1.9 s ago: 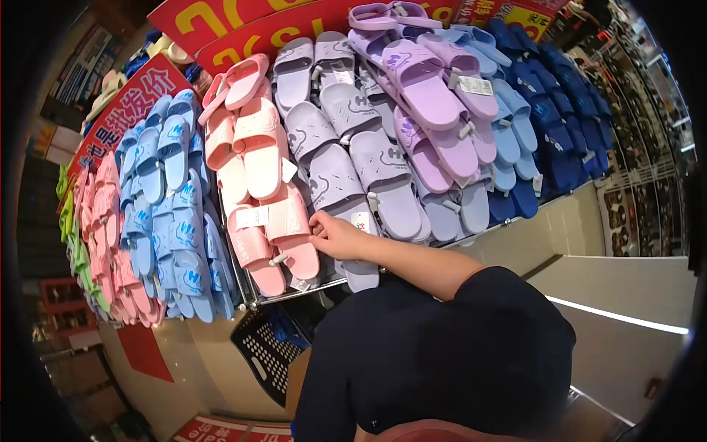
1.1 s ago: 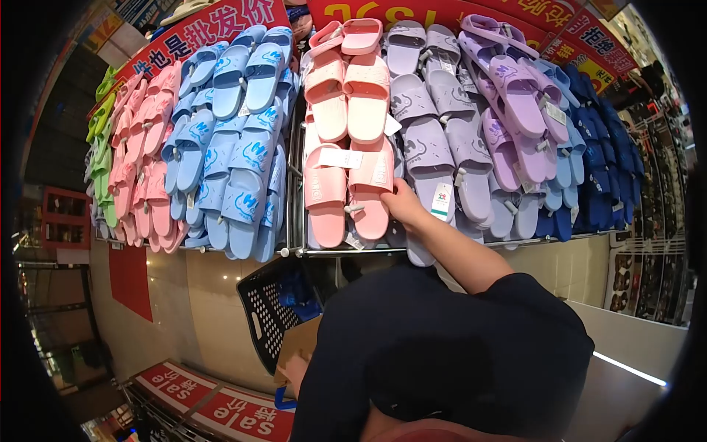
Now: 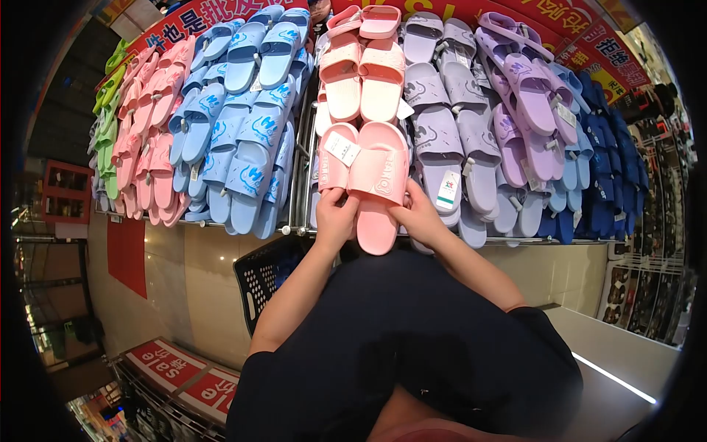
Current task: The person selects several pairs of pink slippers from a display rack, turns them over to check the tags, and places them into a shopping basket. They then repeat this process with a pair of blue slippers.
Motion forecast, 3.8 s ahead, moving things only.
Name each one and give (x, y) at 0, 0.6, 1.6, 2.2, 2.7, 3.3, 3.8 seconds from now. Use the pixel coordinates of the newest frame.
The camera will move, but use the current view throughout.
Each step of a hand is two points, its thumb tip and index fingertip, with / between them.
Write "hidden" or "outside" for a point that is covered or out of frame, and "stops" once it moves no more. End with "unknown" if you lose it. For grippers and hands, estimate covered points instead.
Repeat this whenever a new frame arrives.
pink slippers with lettered straps: (363, 182) (280, 208) (265, 259) (302, 247) (305, 257) (300, 261) (286, 280)
left hand: (355, 197)/(352, 191) (277, 217)/(292, 193) (264, 254)/(275, 228) (301, 261)/(299, 247) (309, 275)/(308, 266) (307, 281)/(308, 260) (294, 297)/(286, 283)
right hand: (389, 210)/(387, 187) (358, 256)/(340, 218) (344, 250)/(333, 203) (365, 203)/(352, 205) (357, 208)/(346, 197) (344, 237)/(336, 227) (322, 265)/(316, 248)

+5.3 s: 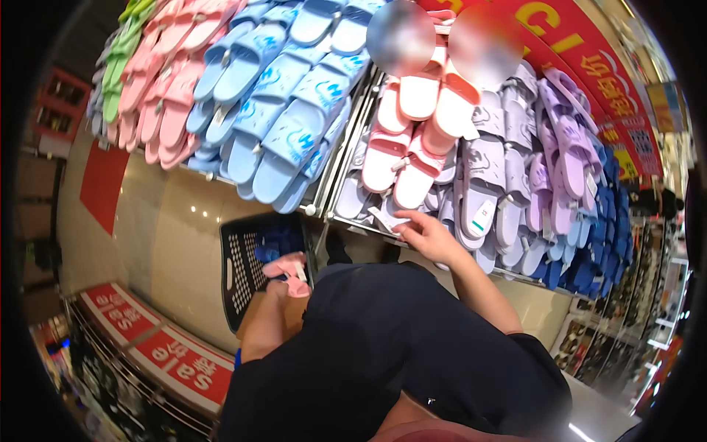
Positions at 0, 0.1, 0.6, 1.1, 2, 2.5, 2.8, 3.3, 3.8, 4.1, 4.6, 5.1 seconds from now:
pink slippers with lettered straps: (288, 273) (297, 274) (301, 279) (296, 283) stops
pink slippers with Hi print: (452, 29) (452, 29) (452, 29) (453, 30) (434, 190) (443, 163) (426, 188) (441, 183) (419, 184) (420, 170) (360, 195) (335, 184)
left hand: (285, 284)/(285, 278) (296, 281)/(298, 278) (299, 284)/(301, 281) (314, 315)/(310, 312) (400, 168)/(447, 164) (413, 137)/(462, 136) (420, 196)/(440, 178) (414, 197)/(417, 166) (386, 204)/(381, 178) (412, 224)/(383, 180) (353, 198)/(361, 170) (326, 204)/(355, 165)
right hand: (403, 228)/(397, 215) (426, 203)/(420, 191) (473, 71)/(482, 46) (454, 40)/(451, 28) (459, 253)/(463, 239) (523, 223)/(512, 217) (500, 187)/(473, 185) (513, 191)/(499, 170) (497, 195)/(482, 172) (475, 213)/(476, 174) (438, 261)/(449, 214) (407, 267)/(416, 195)

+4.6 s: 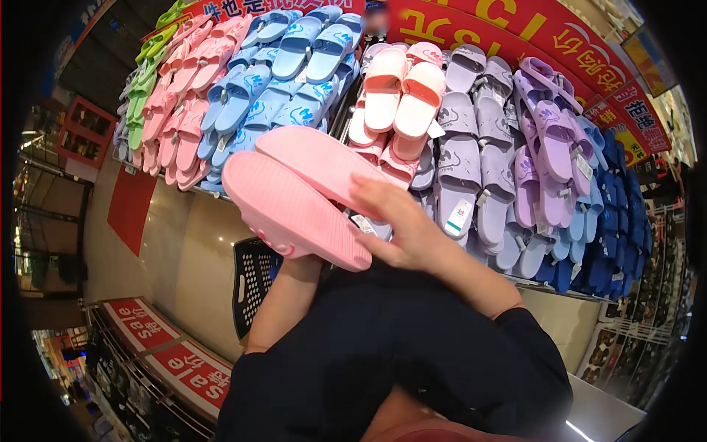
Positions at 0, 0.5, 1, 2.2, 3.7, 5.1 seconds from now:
pink slippers with Hi print: (313, 193) (282, 191) (311, 198) (269, 267) (280, 275) hidden
left hand: (294, 191)/(309, 171) (260, 190)/(290, 163) (312, 207)/(250, 183) (245, 274)/(223, 258) (288, 295)/(288, 289) (408, 87)/(396, 86)
right hand: (360, 237)/(357, 191) (352, 253)/(364, 190) (350, 242)/(352, 245) (390, 253)/(365, 231) (374, 253)/(368, 244) (451, 218)/(463, 199)

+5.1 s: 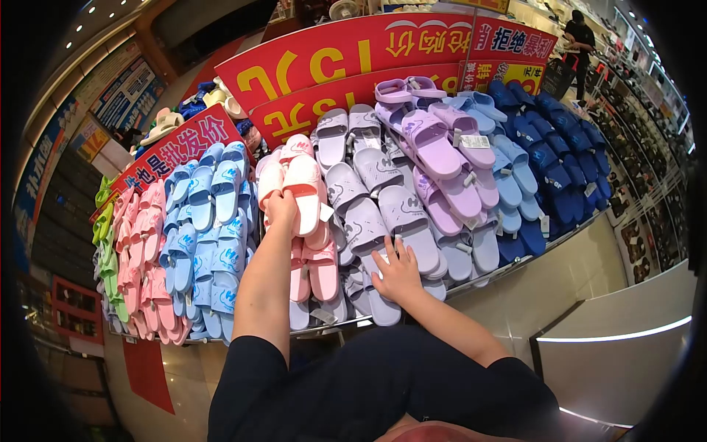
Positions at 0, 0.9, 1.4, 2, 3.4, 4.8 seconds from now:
pale pink embossed slippers: (288, 191) hidden hidden hidden hidden (307, 331)
right hand: (376, 274)/(376, 254) (375, 276)/(372, 254) (374, 276)/(371, 255) (374, 274)/(371, 254) (291, 351)/(295, 354) (306, 326)/(296, 304)

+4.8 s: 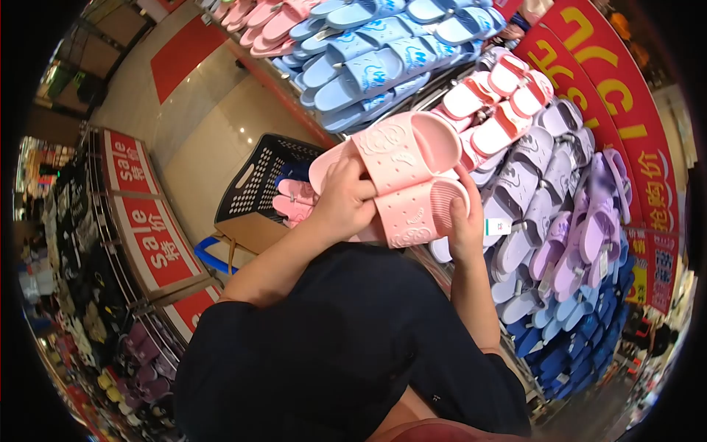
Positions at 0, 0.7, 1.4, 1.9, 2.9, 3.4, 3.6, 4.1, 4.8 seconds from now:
pale pink embossed slippers: (392, 180) (361, 204) (293, 197) (301, 174) stops
pink slippers with Hi print: (520, 85) (520, 85) (520, 85) (520, 85) (520, 85) (520, 85) (520, 85) (521, 82) (474, 115)
left hand: (380, 195)/(396, 182) (324, 234)/(328, 209) (288, 182)/(287, 179) (307, 199)/(307, 200) (417, 205)/(416, 202) (510, 109)/(509, 104) (522, 86)/(517, 75) (525, 81)/(517, 76) unknown
right hand: (451, 197)/(454, 167) (369, 174)/(371, 166) (358, 205)/(361, 196) (375, 214)/(378, 204) (494, 224)/(524, 209) stops

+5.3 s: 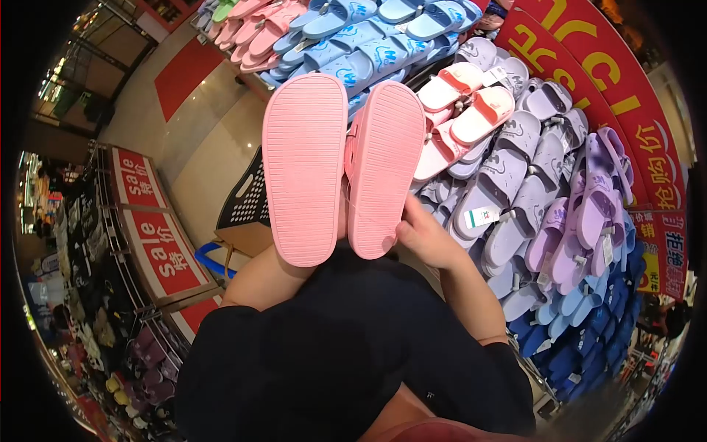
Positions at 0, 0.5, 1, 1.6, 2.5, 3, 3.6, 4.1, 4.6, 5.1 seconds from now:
pink slippers with Hi print: (342, 168) (284, 174) (266, 151) (226, 158) (289, 202) (286, 209) stops
black shopping basket with blue handle: (250, 210) (250, 210) (250, 210) (250, 210) (250, 210) (260, 187) (295, 206) (304, 208) (277, 178) (264, 158)
right hand: (392, 227)/(390, 181) (377, 225)/(360, 220) (350, 146)/(316, 155) (313, 186)/(312, 174) (342, 199)/(342, 192) (402, 207)/(405, 193) (401, 225)/(404, 210) (402, 224)/(404, 211) (462, 100)/(473, 107) (460, 91)/(470, 106)

